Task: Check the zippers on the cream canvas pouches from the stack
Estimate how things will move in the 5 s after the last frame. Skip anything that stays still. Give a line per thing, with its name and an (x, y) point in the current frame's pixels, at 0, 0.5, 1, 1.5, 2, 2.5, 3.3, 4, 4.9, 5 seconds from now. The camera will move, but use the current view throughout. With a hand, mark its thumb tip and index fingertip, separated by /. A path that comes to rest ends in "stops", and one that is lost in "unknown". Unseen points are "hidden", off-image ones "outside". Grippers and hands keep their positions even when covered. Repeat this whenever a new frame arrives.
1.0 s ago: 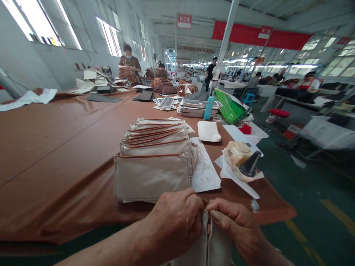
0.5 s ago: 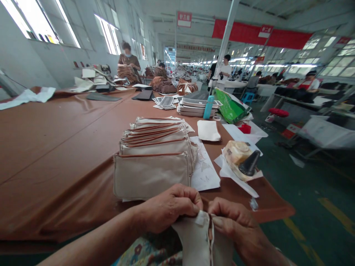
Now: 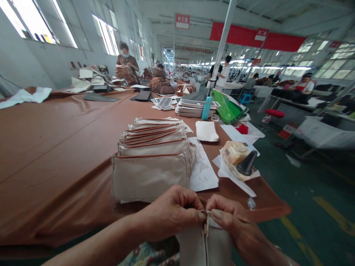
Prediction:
cream canvas zipper pouch: (205, 244) (207, 246) (200, 253) (208, 255) (207, 250) (205, 245) (202, 250) (200, 241) (212, 254) (213, 255)
left hand: (210, 219)/(202, 226) (197, 214)/(198, 225) (212, 216)/(197, 232) (209, 221)/(195, 232) (209, 224)/(196, 231) (210, 213)/(195, 230) (210, 221)/(209, 230) (210, 223)/(200, 232) stops
right hand: (209, 213)/(210, 223) (206, 216)/(207, 220) (211, 226)/(205, 229) (221, 208)/(214, 237) (224, 208)/(221, 232) (219, 216)/(218, 229) (221, 226)/(211, 225) (237, 214)/(227, 216) (211, 222)/(222, 237) (214, 224)/(223, 238)

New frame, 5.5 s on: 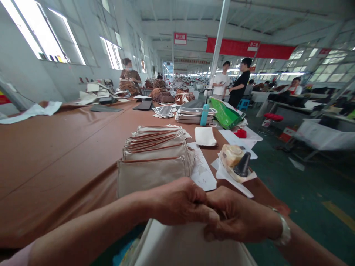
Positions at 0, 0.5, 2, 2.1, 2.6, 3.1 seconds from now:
cream canvas zipper pouch: (191, 245) (176, 247) (199, 224) (198, 227) (196, 227) (195, 231)
left hand: (219, 221)/(201, 228) (188, 256)/(187, 231) (198, 205)/(196, 211) (196, 205)/(196, 210) (196, 201)/(196, 212) (204, 209)/(199, 219)
right hand: (216, 248)/(212, 233) (212, 234)/(203, 217) (202, 194)/(207, 210) (197, 201)/(204, 208) (200, 207)/(201, 210) (207, 219)/(206, 212)

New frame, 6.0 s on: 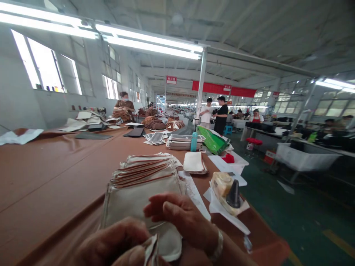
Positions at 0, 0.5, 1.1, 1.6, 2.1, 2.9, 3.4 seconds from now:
cream canvas zipper pouch: hidden (190, 257) outside outside outside outside outside
right hand: (163, 203)/(151, 200) (191, 256)/(189, 250) (194, 239)/(197, 261) (194, 249)/(196, 259) (191, 253)/(197, 261) (201, 264)/(199, 265) (197, 254)/outside

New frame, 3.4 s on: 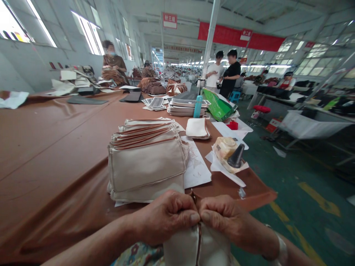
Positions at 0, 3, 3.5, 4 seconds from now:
cream canvas zipper pouch: (197, 247) (190, 210) (191, 238) (193, 235)
left hand: (204, 218)/(187, 229) (194, 215)/(182, 217) (184, 212)/(183, 221) (182, 200)/(184, 210)
right hand: (202, 214)/(210, 230) (190, 199)/(192, 204) (188, 209)/(193, 211) (193, 208)/(194, 211)

